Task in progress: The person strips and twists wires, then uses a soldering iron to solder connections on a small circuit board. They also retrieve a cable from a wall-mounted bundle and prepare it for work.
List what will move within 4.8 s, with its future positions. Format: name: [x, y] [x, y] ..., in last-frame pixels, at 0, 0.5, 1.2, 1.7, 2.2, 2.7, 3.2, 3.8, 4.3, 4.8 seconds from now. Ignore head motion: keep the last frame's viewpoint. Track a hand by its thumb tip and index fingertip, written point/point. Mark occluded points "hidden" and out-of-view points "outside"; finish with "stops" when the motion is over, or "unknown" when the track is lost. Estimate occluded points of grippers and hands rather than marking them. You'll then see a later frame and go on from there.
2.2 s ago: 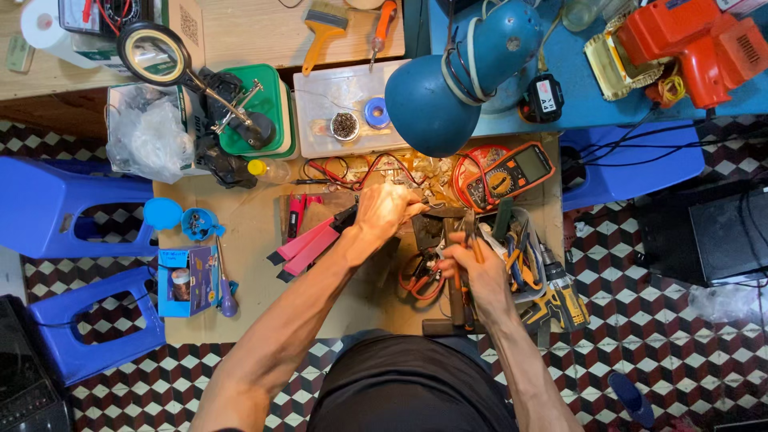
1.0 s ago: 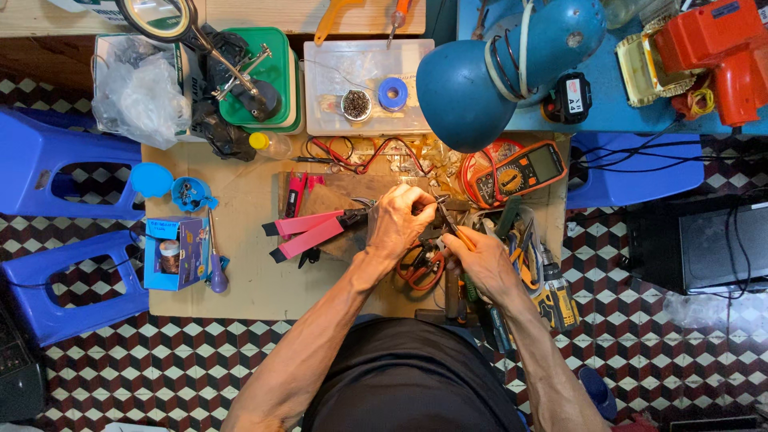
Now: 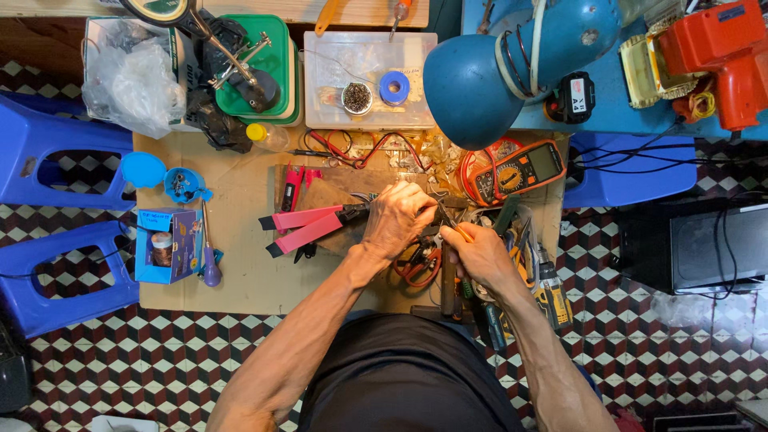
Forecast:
orange-handled pliers: [451, 223] [453, 225] [451, 221] [450, 227] [446, 215] [448, 214] [447, 200] [446, 213] stops
pink hair straightener: [310, 226] [311, 226] [311, 225] [310, 225] [286, 216] [286, 218] [284, 217] [292, 218] stops
left hand: [432, 208]/[429, 204] [431, 207]/[429, 205] [432, 205]/[429, 201] [431, 190]/[414, 210] [434, 185]/[434, 200] [438, 189]/[427, 202] [436, 180]/[427, 195] [431, 176]/[430, 195] [432, 173]/[430, 190] [415, 158]/[422, 174]
right hand: [445, 229]/[451, 253] [445, 229]/[460, 248] [453, 227]/[464, 238] [441, 232]/[454, 246] [441, 222]/[456, 230] [454, 224]/[463, 219] [473, 207]/[472, 209] [438, 220]/[433, 231] [440, 219]/[444, 223] [433, 211]/[429, 226]

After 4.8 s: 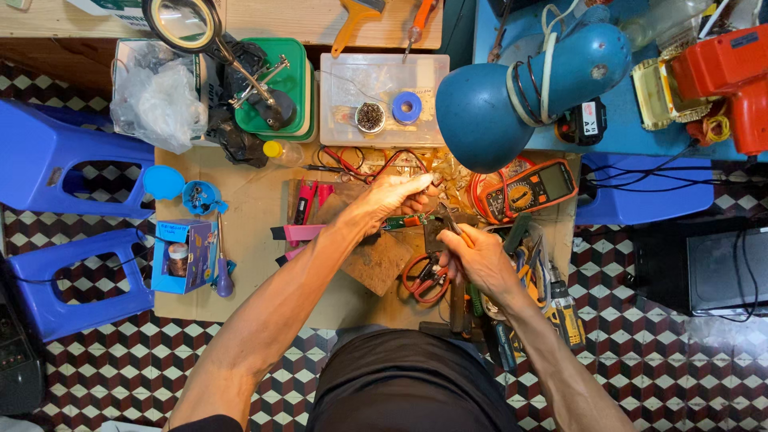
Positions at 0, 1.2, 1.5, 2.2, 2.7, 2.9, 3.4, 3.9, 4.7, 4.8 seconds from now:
orange-handled pliers: [456, 230] [448, 247] [449, 250] [487, 262] [479, 273] [452, 256] [439, 233] [451, 235] [457, 221] [457, 220]
pink hair straightener: [305, 239] [313, 242] [316, 242] [320, 243] [316, 248] stops
left hand: [427, 178]/[434, 193] [417, 186]/[424, 193] [415, 198]/[420, 193] [432, 212]/[436, 219] [403, 202]/[412, 190] [406, 213]/[402, 213] [416, 231]/[409, 229] [426, 226]/[424, 223] stops
right hand: [444, 232]/[440, 246] [438, 253]/[432, 259] [447, 253]/[434, 261] [500, 241]/[471, 244] [481, 257]/[477, 250] [459, 244]/[453, 239] [427, 219]/[426, 225] [445, 225]/[440, 218] [438, 229]/[444, 217] [434, 228]/[439, 215]

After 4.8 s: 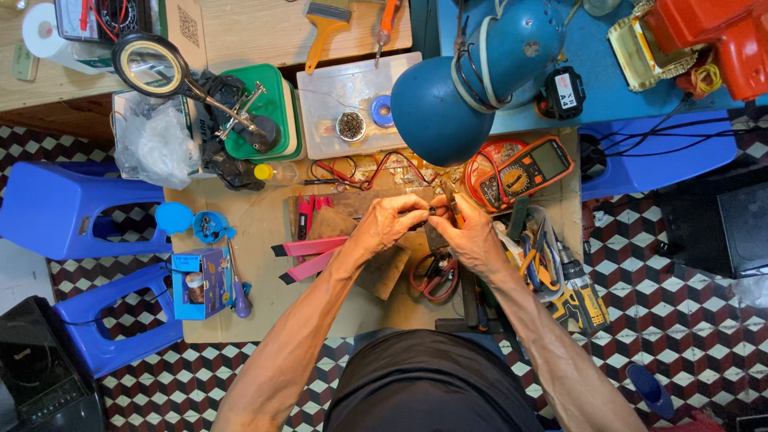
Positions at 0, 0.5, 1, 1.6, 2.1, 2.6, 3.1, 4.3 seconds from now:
orange-handled pliers: [454, 208] [457, 207] [465, 207] [463, 210] [461, 220] [459, 225] [480, 227] [477, 216]
left hand: [422, 214]/[424, 212] [424, 215]/[424, 213] [431, 215]/[431, 221] [433, 216]/[429, 221] [431, 217]/[430, 219] [430, 216]/[428, 218] [433, 209]/[432, 210] [358, 216]/[358, 207]
right hand: [431, 219]/[436, 205] [433, 211]/[437, 204] [445, 209]/[442, 206] [445, 213]/[450, 207] [449, 209]/[444, 207] [446, 207]/[440, 209] [467, 211]/[463, 211] [462, 210]/[460, 203]

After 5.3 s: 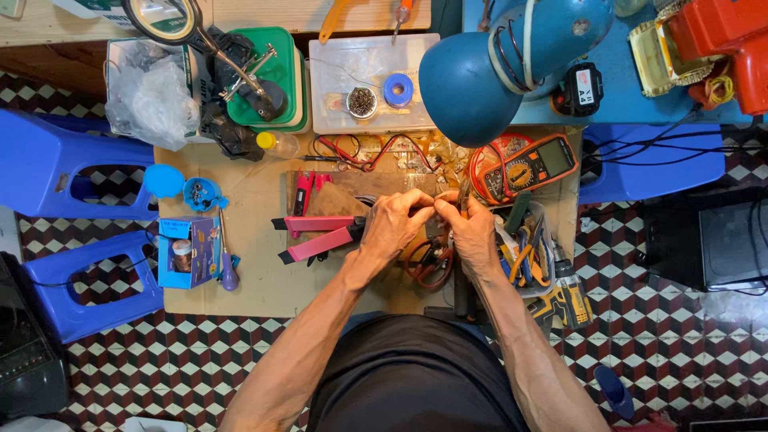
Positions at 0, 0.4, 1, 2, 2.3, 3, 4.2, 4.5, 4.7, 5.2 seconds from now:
orange-handled pliers: [463, 204] [467, 205] [490, 235] [513, 246] stops
green utility knife: hidden hidden hidden [471, 276] [470, 269] [490, 316] [470, 240] [460, 253] [464, 235] [470, 235]
left hand: [432, 210]/[428, 202] [436, 210]/[434, 198] [438, 222]/[437, 213] [419, 216]/[420, 215] [417, 226]/[418, 226] [416, 213]/[418, 208] [425, 195]/[425, 195] stops
right hand: [440, 204]/[437, 201] [445, 203]/[444, 202] [465, 240]/[461, 243] [471, 304]/[466, 305] [474, 296]/[472, 296] [516, 349]/[493, 345] [467, 228]/[463, 209] [458, 250]/[451, 227] [464, 244]/[453, 230] [468, 212]/[465, 193]

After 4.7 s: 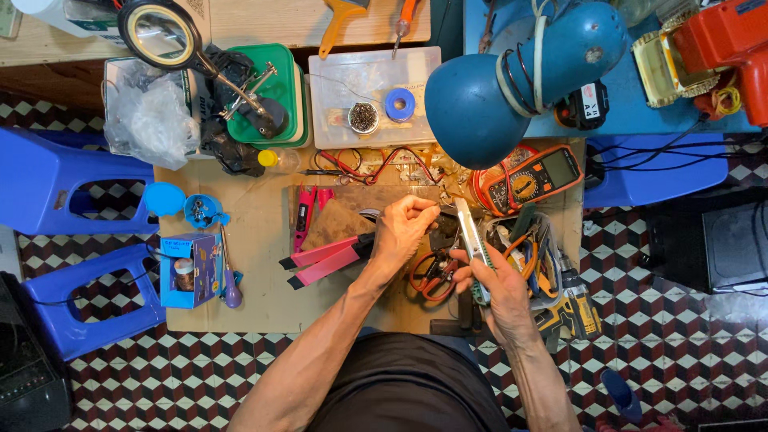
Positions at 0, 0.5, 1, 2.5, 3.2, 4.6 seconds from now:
green utility knife: [474, 252] [480, 253] [461, 267] [462, 277] [457, 273] [464, 282]
left hand: [435, 209]/[434, 208] [438, 211]/[434, 211] [434, 216]/[430, 213] [436, 222]/[433, 220] stops
right hand: [475, 263]/[463, 247] [478, 231]/[474, 210] [441, 231]/[445, 205] [444, 236]/[443, 214] stops

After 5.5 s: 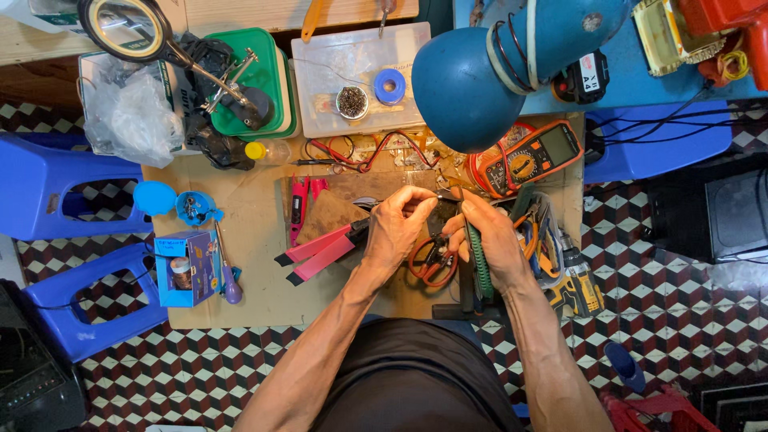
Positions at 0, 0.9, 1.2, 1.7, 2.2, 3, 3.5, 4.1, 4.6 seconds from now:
green utility knife: [475, 248] [462, 263] [460, 262] [469, 255] [458, 262] [462, 265] [477, 254] [457, 258] [455, 260]
right hand: [471, 204]/[457, 190] [444, 223]/[441, 198] [444, 221]/[438, 201] [460, 209]/[445, 191] [441, 223]/[438, 198] [442, 217]/[435, 204] [463, 207]/[456, 185] [438, 222]/[433, 200] [436, 220]/[432, 201]

